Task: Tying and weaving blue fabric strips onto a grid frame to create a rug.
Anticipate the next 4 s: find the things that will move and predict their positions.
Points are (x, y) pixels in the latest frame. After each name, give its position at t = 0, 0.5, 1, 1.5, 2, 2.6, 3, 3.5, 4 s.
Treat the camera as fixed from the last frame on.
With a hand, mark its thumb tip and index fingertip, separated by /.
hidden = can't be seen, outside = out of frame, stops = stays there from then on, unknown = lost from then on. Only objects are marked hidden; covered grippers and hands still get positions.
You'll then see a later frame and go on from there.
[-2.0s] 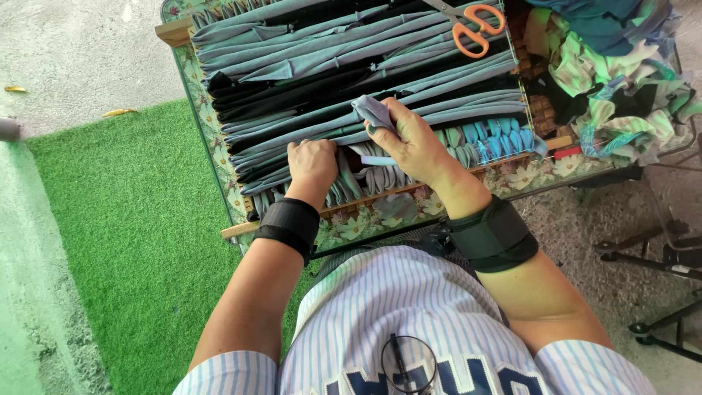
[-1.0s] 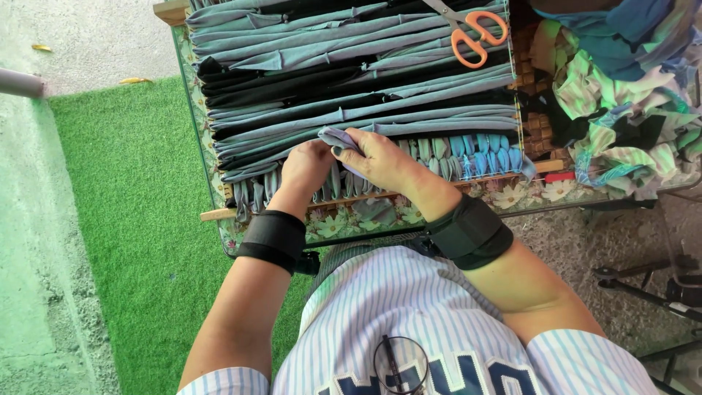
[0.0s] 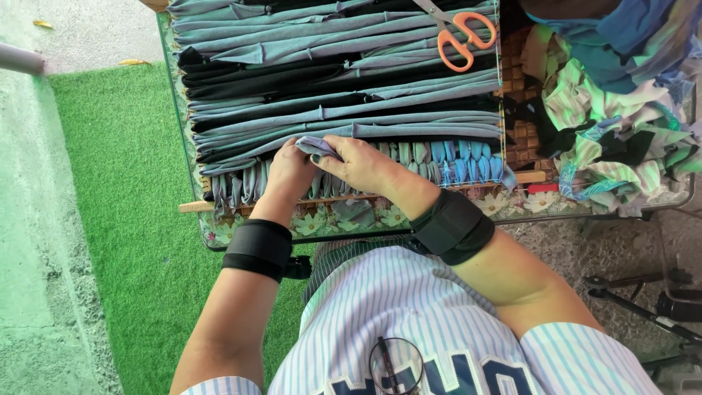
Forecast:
blue-grey fabric strip: (315, 147) (314, 142) (302, 144) (316, 166) (277, 177) (246, 181) (244, 181) (272, 127) (331, 138)
left hand: (316, 155)/(313, 148) (305, 165)/(294, 151) (318, 164)/(314, 159) (304, 172)/(311, 166) (258, 188)/(258, 179) (191, 196)/(202, 188) (181, 196)/(191, 188) (269, 155)/(270, 149) (309, 154)/(306, 146)
right hand: (316, 161)/(314, 150) (315, 146)/(323, 150) (299, 153)/(305, 153) (322, 178)/(334, 168) (307, 161)/(314, 155) (321, 159)/(327, 161) (326, 170)/(328, 167) (258, 149)/(256, 147) (327, 143)/(340, 128)

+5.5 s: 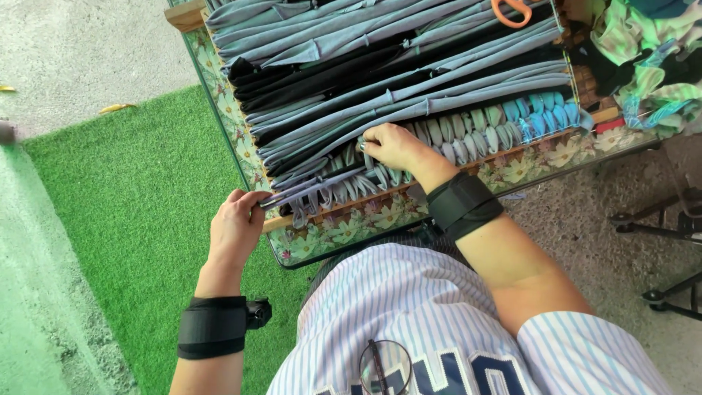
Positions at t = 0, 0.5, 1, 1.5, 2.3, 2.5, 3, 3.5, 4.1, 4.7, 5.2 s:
blue-grey fabric strip: (309, 187) (320, 171) (392, 114) (386, 126) (354, 144) (360, 138) (367, 134) (367, 136) (363, 144) (366, 144) (351, 154)
left hand: (259, 209)/(268, 199) (292, 178)/(297, 168) (350, 159)/(354, 153) (359, 152)/(360, 146) (339, 150)/(340, 148) (353, 150)/(344, 149) (344, 156)/(338, 148) (343, 169)/(341, 166) (342, 151)/(344, 152) (354, 157)/(340, 148) (346, 161)/(349, 150)
right hand: (363, 147)/(366, 148) (337, 176)/(333, 148) (387, 122)/(381, 116) (385, 133)/(379, 128) (356, 149)/(355, 144) (364, 143)/(359, 138) (371, 138)/(368, 136) (370, 140)/(365, 136) (366, 148)/(367, 141) (374, 149)/(364, 144) (356, 169)/(352, 158)

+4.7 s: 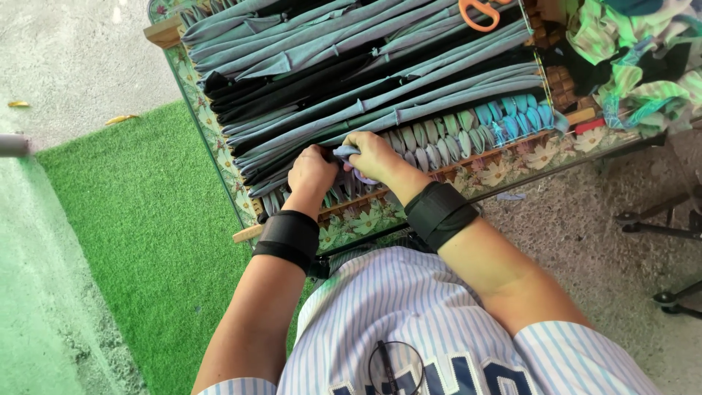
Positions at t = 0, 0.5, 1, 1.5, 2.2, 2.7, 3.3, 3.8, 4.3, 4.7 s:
blue-grey fabric strip: (346, 151) (332, 161) (277, 194) (270, 200) (349, 144) (328, 154) (311, 171) (278, 199) (303, 137) (332, 139)
left hand: (336, 163)/(323, 155) (326, 167)/(329, 157) (239, 208)/(252, 198) (235, 212)/(238, 202) (328, 166)/(329, 163) (331, 169)/(324, 169) (305, 181)/(302, 164) (236, 214)/(240, 204) (296, 158)/(297, 153) (314, 172)/(316, 166)
right hand: (353, 156)/(343, 151) (335, 176)/(333, 164) (335, 157)/(337, 154) (342, 163)/(343, 161) (353, 139)/(350, 132) (327, 158)/(328, 152) (320, 165)/(322, 160) (332, 172)/(332, 163) (303, 158)/(301, 159) (328, 148)/(318, 137)

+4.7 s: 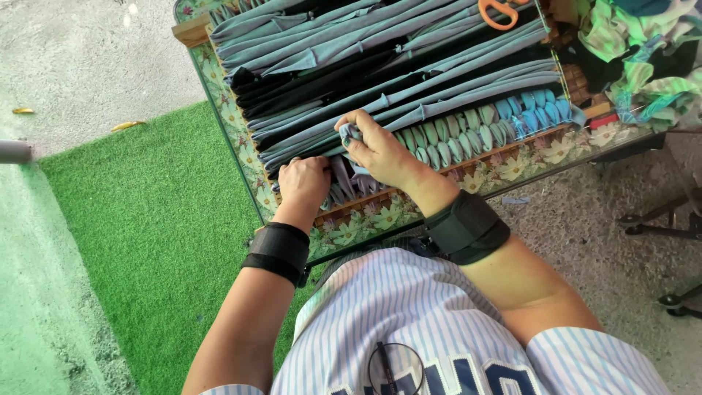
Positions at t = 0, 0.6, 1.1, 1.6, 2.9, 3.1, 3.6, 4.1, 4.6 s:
blue-grey fabric strip: (350, 135) (327, 157) (327, 169) (332, 171) (284, 199) (292, 187) (333, 138) (328, 158) (322, 171)
left hand: (326, 171)/(328, 165) (340, 163)/(330, 161) (324, 179)/(331, 170) (326, 179)/(330, 174) (253, 208)/(254, 203) (272, 196)/(278, 189) (316, 170)/(321, 166) (324, 174)/(318, 173) (312, 180)/(312, 171)
right hand: (346, 145)/(336, 133) (326, 163)/(328, 156) (333, 166)/(332, 162) (339, 176)/(340, 158) (337, 174)/(337, 170) (314, 175)/(314, 159) (332, 145)/(321, 140) (324, 160)/(326, 159) (327, 164)/(325, 160)

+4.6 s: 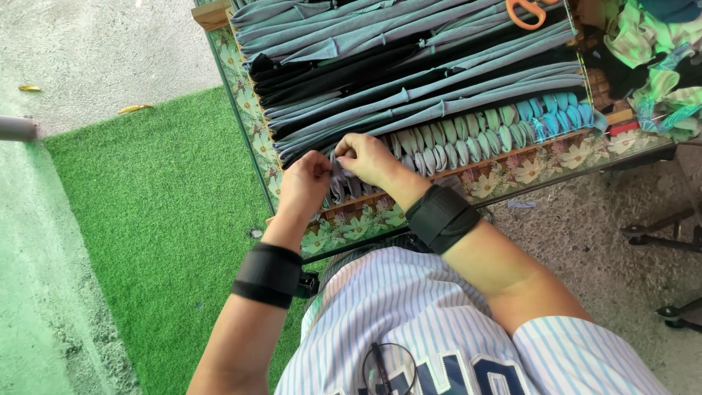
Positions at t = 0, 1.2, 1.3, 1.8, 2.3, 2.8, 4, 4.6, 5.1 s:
blue-grey fabric strip: (335, 165) (328, 145) (326, 149) (322, 168) (307, 191) (320, 146) (312, 179) (302, 179) (300, 188)
left hand: (325, 174)/(326, 165) (326, 167)/(324, 168) (333, 168)/(323, 171) (319, 178)/(325, 174) (282, 201)/(286, 193) (313, 173)/(315, 172) (302, 189)/(303, 179) (295, 183)/(289, 176) (297, 199)/(297, 196)
right hand: (340, 158)/(338, 154) (335, 151)/(329, 157) (330, 152)/(328, 158) (330, 172)/(324, 166) (348, 171)/(347, 172) (323, 155)/(318, 154) (326, 180)/(319, 176) (313, 185)/(309, 175) (307, 178)/(305, 174)

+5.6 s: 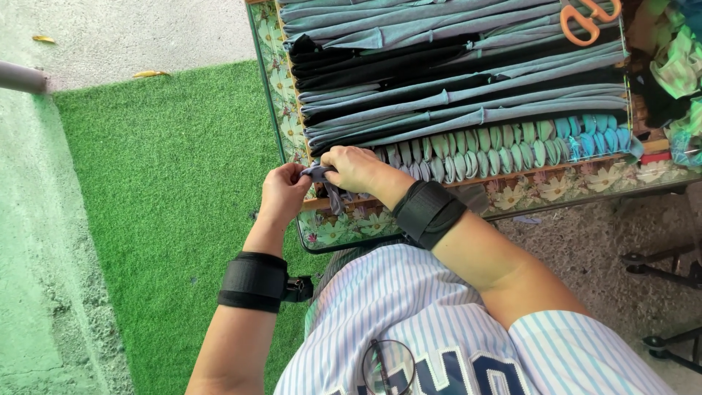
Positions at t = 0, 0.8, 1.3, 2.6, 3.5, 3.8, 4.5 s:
blue-grey fabric strip: (315, 172) (318, 180) (321, 180) (335, 181) stops
blue-grey fabric strip: hidden hidden hidden hidden outside outside (640, 113)
left hand: (309, 176)/(309, 175) (312, 187)/(310, 183) (314, 183)/(312, 179) (318, 168)/(313, 151) (503, 138)/(503, 129) (583, 121)/(593, 120) (589, 121)/(577, 119)
right hand: (328, 175)/(326, 168) (331, 182)/(325, 178) (332, 177)/(333, 171) (385, 189)/(378, 162) outside unknown

